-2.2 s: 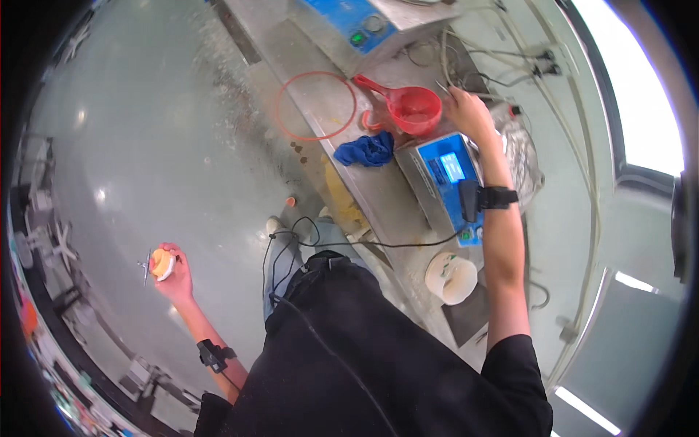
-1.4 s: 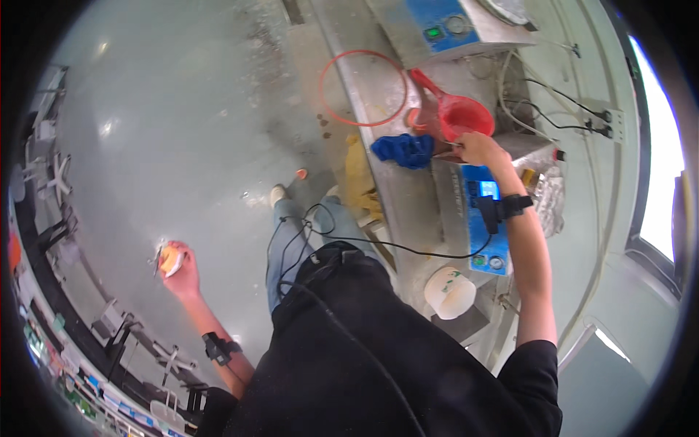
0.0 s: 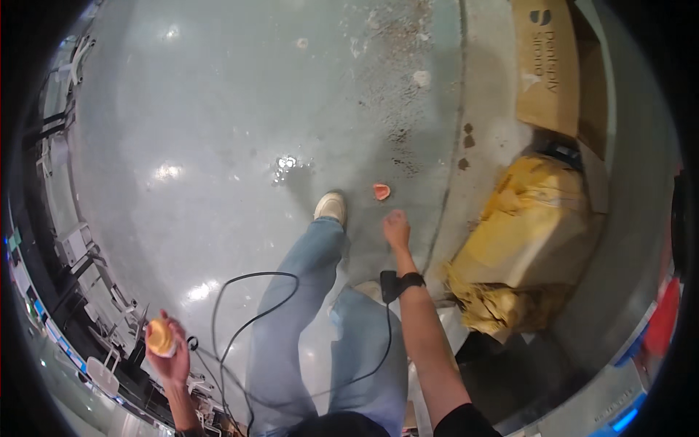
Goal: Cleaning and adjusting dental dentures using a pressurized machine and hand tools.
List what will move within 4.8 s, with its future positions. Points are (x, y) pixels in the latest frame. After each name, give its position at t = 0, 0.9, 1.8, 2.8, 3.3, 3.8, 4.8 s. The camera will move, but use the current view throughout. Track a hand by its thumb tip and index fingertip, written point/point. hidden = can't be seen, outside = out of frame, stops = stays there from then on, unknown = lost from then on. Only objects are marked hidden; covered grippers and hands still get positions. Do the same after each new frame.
yellow dental cast on metal articulator: (161, 338) (128, 356) hidden hidden hidden hidden hidden
pink upper denture with full palate: (381, 191) (519, 366) hidden hidden hidden hidden hidden
left hand: (149, 327)/(161, 311) (99, 337)/(115, 308) unknown
right hand: (384, 219)/(391, 211) (505, 338)/(526, 353) unknown

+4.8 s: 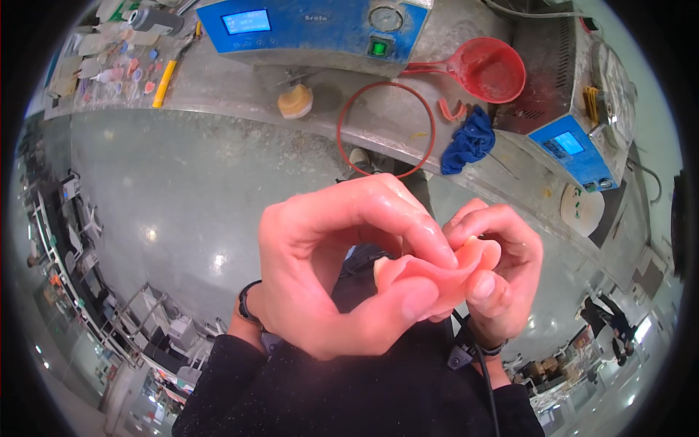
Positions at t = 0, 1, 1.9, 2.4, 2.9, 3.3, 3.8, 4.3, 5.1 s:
pink upper denture with full palate: (437, 273) (548, 263) (584, 150) (547, 56) (564, 57) (635, 92) (599, 110) (616, 105) hidden
round metal pressure pot lid with handle: (614, 94) (614, 94) (625, 110) (626, 108) (621, 136) (610, 138) (605, 139) (607, 139) (630, 124)
left hand: (431, 292)/(428, 248) (524, 305)/(555, 235) (557, 163)/(537, 134) (534, 58)/(510, 48) (547, 59)/(527, 42) (613, 90)/(616, 73) (593, 105)/(586, 101) (601, 57)/(592, 57) (535, 139)/(527, 116)
right hand: (470, 282)/(459, 227) (593, 205)/(559, 177) (591, 108)/(580, 126) (585, 113)/(580, 132) (610, 203)/(609, 219) (622, 199)/(625, 213) (621, 202)/(624, 211) (623, 202)/(625, 211) (589, 186)/(597, 201)

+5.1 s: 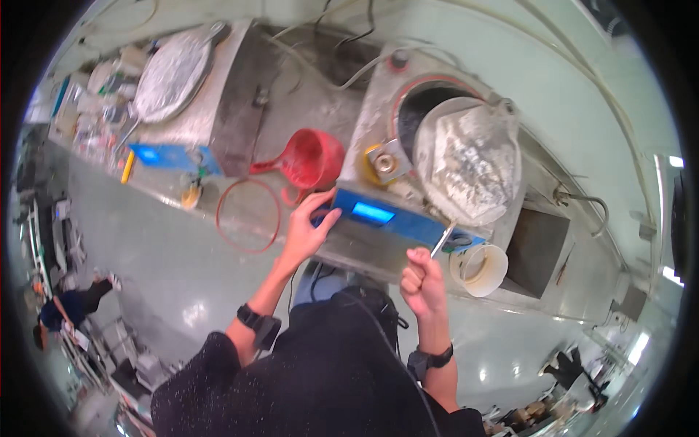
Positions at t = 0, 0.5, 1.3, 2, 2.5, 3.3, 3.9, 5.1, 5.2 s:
round metal pressure pot lid with handle: (470, 161) (441, 136) (431, 142) (428, 135) (475, 171) (459, 152) (448, 146) (448, 131) (448, 131)
left hand: (337, 217)/(334, 196) (338, 220)/(335, 199) (340, 215)/(336, 194) (339, 217)/(333, 198) (351, 198)/(327, 163) (346, 180)/(332, 143) (317, 184)/(313, 160) (354, 221)/(336, 192) (354, 221)/(336, 192)
right hand: (406, 253)/(424, 267) (342, 180)/(358, 194) (363, 208)/(361, 210) (398, 193)/(356, 194) (434, 253)/(439, 273) (328, 210)/(359, 224) (314, 190)/(344, 205) (432, 252)/(426, 254) (433, 253)/(426, 254)

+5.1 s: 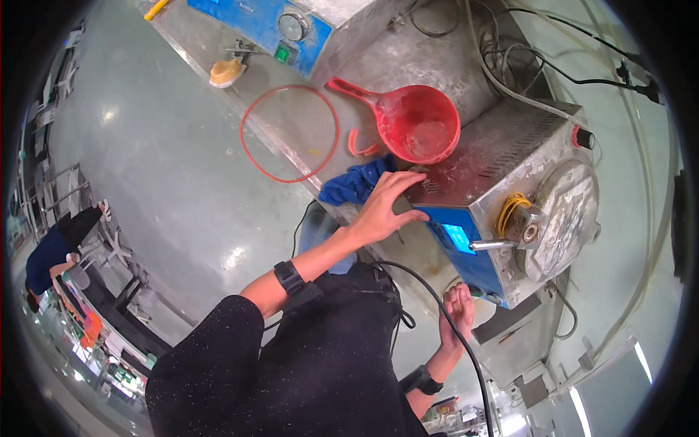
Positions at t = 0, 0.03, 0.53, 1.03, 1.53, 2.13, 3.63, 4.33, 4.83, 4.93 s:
yellow dental cast on metal articulator: (226, 72) (226, 72) (226, 72) (226, 72) (226, 72) (242, 60) (66, 91) hidden hidden hidden
U-shaped pink lower denture: (360, 146) (360, 146) (360, 146) (347, 151) (173, 281) (82, 270) hidden hidden hidden hidden
left hand: (424, 221)/(426, 180) (424, 221)/(426, 179) (402, 188)/(405, 172) (348, 163)/(346, 157) (164, 287)/(176, 277) (83, 281)/(80, 266) unknown
right hand: (467, 291)/(459, 287) (467, 291)/(459, 287) (458, 287)/(450, 283) (446, 294)/(441, 290) (336, 251)/(333, 248) (234, 70)/(260, 46) (70, 93)/(70, 85) unknown

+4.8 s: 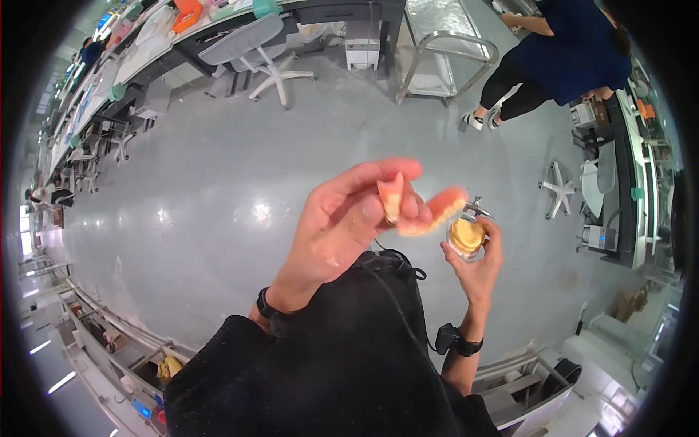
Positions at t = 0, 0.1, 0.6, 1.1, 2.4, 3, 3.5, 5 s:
yellow dental cast on metal articulator: (466, 236) (479, 207) (531, 146) (572, 129) outside outside outside outside
U-shaped pink lower denture: (418, 213) (444, 121) (508, 13) (575, 31) outside outside outside outside
left hand: (373, 199)/(412, 167) (426, 145)/(435, 107) (512, 26)/(510, 5) (562, 15)/(566, 22) outside outside outside outside
right hand: (445, 245)/(480, 220) (461, 216)/(491, 195) (519, 146)/(537, 145) (562, 127)/(574, 132) outside outside outside outside

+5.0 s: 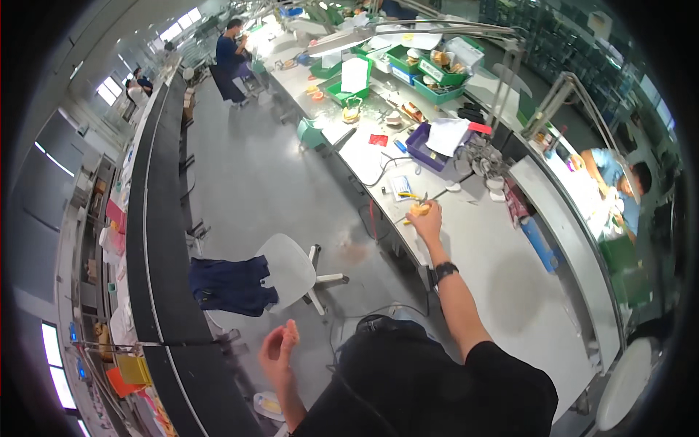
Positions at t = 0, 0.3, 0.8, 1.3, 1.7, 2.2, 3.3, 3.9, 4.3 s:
yellow dental cast on metal articulator: (421, 211) (425, 183) stops
U-shaped pink lower denture: (291, 332) (275, 281) (257, 276) (290, 308) (315, 330) (344, 352) (320, 336) (323, 333) (321, 339)
air blow gun with red hose: hidden hidden hidden (332, 264) (254, 291) (327, 315) (325, 304) (324, 303) (329, 301)
left hand: (287, 338)/(282, 329) (270, 284)/(268, 280) (254, 275)/(252, 277) (279, 337)/(282, 340) (317, 380)/(318, 374) (327, 355)/(328, 348) (307, 339)/(313, 333) (311, 333)/(316, 331) (314, 336)/(314, 335)
right hand: (409, 216)/(427, 205) (418, 188)/(433, 176) (366, 233)/(367, 231) (326, 272)/(339, 271) (261, 282)/(275, 294) (330, 320)/(329, 321) (318, 308)/(324, 309) (324, 308)/(326, 309) (326, 306)/(330, 308)

